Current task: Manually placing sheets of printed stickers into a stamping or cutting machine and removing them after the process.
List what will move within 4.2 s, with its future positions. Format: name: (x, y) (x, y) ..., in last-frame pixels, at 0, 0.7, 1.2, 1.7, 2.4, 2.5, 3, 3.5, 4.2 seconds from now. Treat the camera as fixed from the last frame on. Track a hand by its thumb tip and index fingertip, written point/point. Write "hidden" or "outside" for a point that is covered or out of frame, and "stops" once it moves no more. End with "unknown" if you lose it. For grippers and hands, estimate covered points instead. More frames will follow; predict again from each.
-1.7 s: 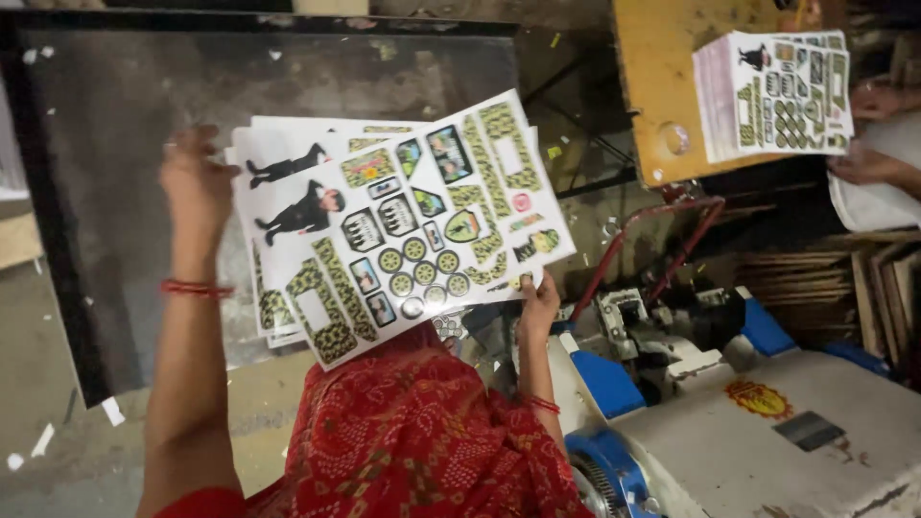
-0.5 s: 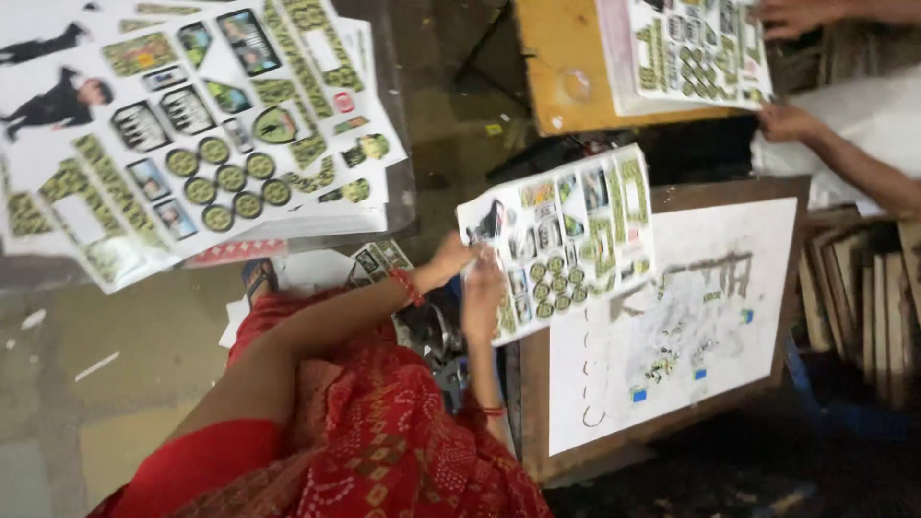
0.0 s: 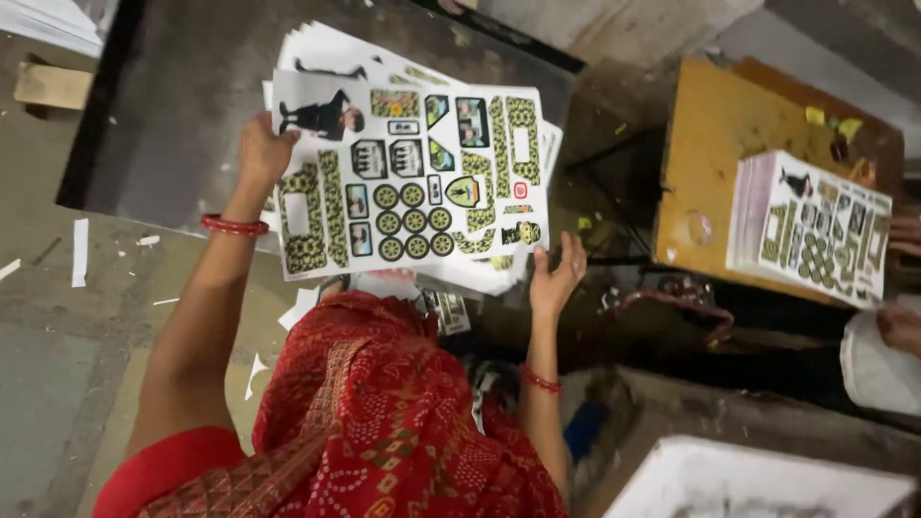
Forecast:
camouflage sticker sheet: (409, 178) (422, 181) (410, 195) (381, 197) (390, 196) (393, 197) (380, 194) (381, 203) (381, 203)
camouflage sticker sheet: (826, 230) (826, 230) (826, 230) (826, 230) (826, 230) (826, 230) hidden hidden outside
left hand: (301, 134)/(287, 124) (317, 95)/(304, 52) (338, 77)/(338, 55) (304, 77)/(306, 65) (291, 78)/(306, 68) (298, 77)/(311, 70) (289, 81)/(290, 70) (506, 262)/(517, 252) (560, 412)/(562, 408)
right hand: (540, 251)/(564, 239) (537, 295)/(554, 281) (483, 318)/(539, 277) (486, 309)/(527, 278) (492, 305)/(519, 288) (492, 304)/(517, 287) (487, 315)/(511, 308) (501, 430)/(497, 430) (671, 507)/outside

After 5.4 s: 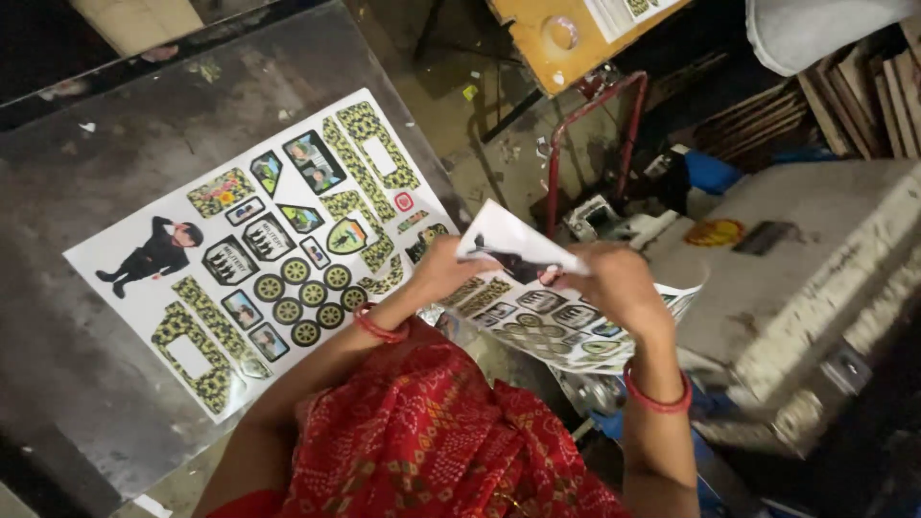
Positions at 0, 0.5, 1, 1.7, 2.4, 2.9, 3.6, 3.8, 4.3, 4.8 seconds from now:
camouflage sticker sheet: (561, 305) (284, 266) (291, 273) (291, 273) hidden hidden hidden hidden hidden hidden
camouflage sticker sheet: hidden hidden hidden (553, 174) (258, 267) (274, 244) (291, 243) (281, 276) (266, 280) (301, 244)
left hand: (495, 275)/(485, 251) (142, 271)/(130, 264) (205, 251)/(186, 237) (455, 234)/(459, 215) (67, 275)/(10, 264) (97, 222)/(84, 224) (112, 247)/(88, 247) (144, 267)/(137, 270) (130, 263)/(123, 263) (145, 221)/(135, 217)
right hand: (559, 286)/(558, 265) (652, 273)/(663, 259) outside/(914, 400) (555, 278)/(563, 257) (426, 284)/(427, 207) (414, 262)/(428, 216) (266, 218)/(258, 174) (282, 177)/(262, 143) unknown

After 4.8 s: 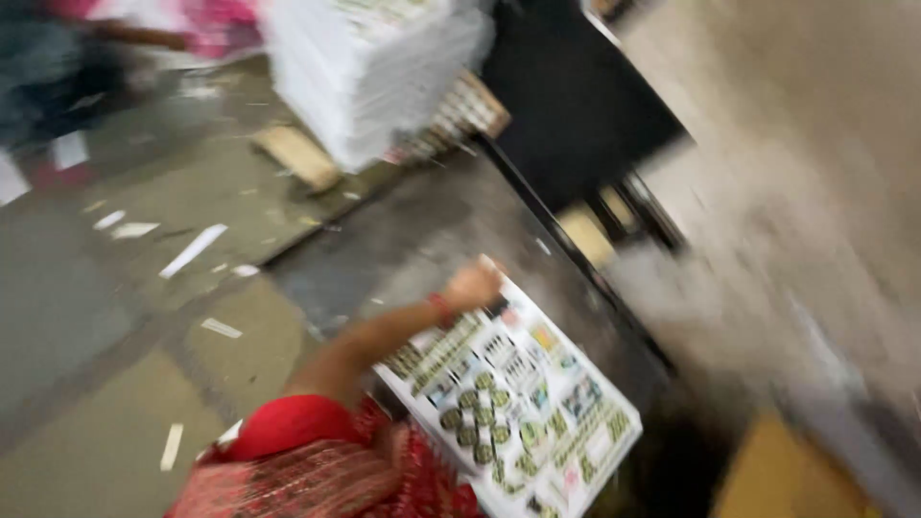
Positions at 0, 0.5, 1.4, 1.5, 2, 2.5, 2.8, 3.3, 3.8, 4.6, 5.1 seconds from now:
camouflage sticker sheet: (507, 388) (489, 338) (489, 338) (489, 338) hidden hidden hidden hidden hidden hidden hidden
camouflage sticker sheet: hidden hidden outside outside (528, 389) (480, 359) (472, 355) (486, 358) (486, 358) hidden hidden
camouflage sticker sheet: hidden outside outside outside outside hidden hidden hidden outside (511, 389) (485, 375)
left hand: (499, 288)/(497, 280) (595, 425)/(610, 411) outside outside (512, 304)/(508, 296) (470, 246)/(477, 237) (462, 241)/(459, 236) outside outside (440, 272)/(443, 264) (457, 249)/(457, 249)

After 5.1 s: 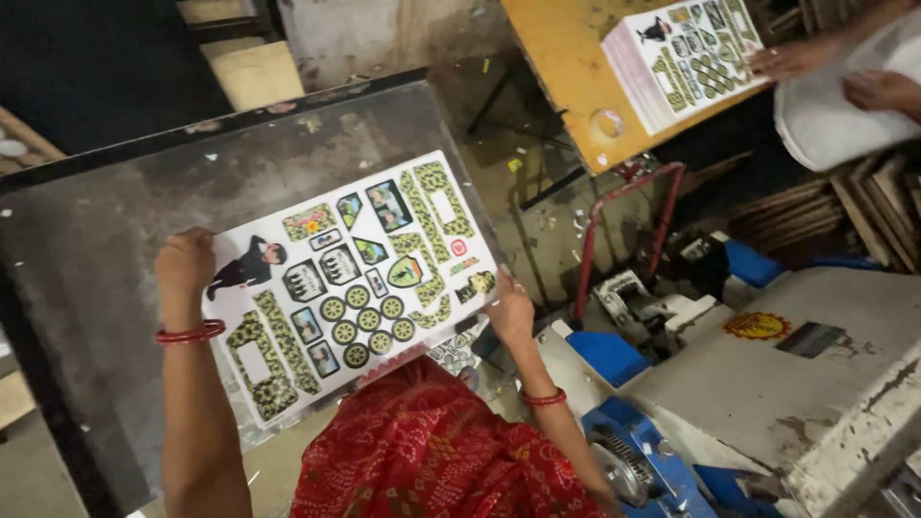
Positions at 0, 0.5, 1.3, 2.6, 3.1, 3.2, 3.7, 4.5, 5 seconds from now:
camouflage sticker sheet: (350, 285) (335, 298) (335, 298) hidden hidden hidden hidden hidden hidden
camouflage sticker sheet: hidden hidden (775, 331) (335, 311) (335, 291) (335, 291) (335, 291) hidden hidden
camouflage sticker sheet: (695, 52) (695, 52) (695, 52) hidden hidden hidden (897, 403) (342, 325) (361, 324)
left hand: (208, 237)/(210, 235) (428, 254)/(418, 232) (631, 351)/(631, 337) (201, 251)/(193, 256) (519, 299)/(521, 280) (548, 311)/(552, 295) (647, 383)/(647, 371) (198, 312)/(184, 308) (211, 275)/(210, 275)
right hand: (481, 309)/(502, 266) (550, 354)/(555, 345) (696, 342)/(701, 344) (483, 334)/(508, 293) (650, 399)/(641, 397) (774, 446)/(758, 444) (780, 390)/(799, 398) (452, 365)/(457, 328) (493, 355)/(517, 309)

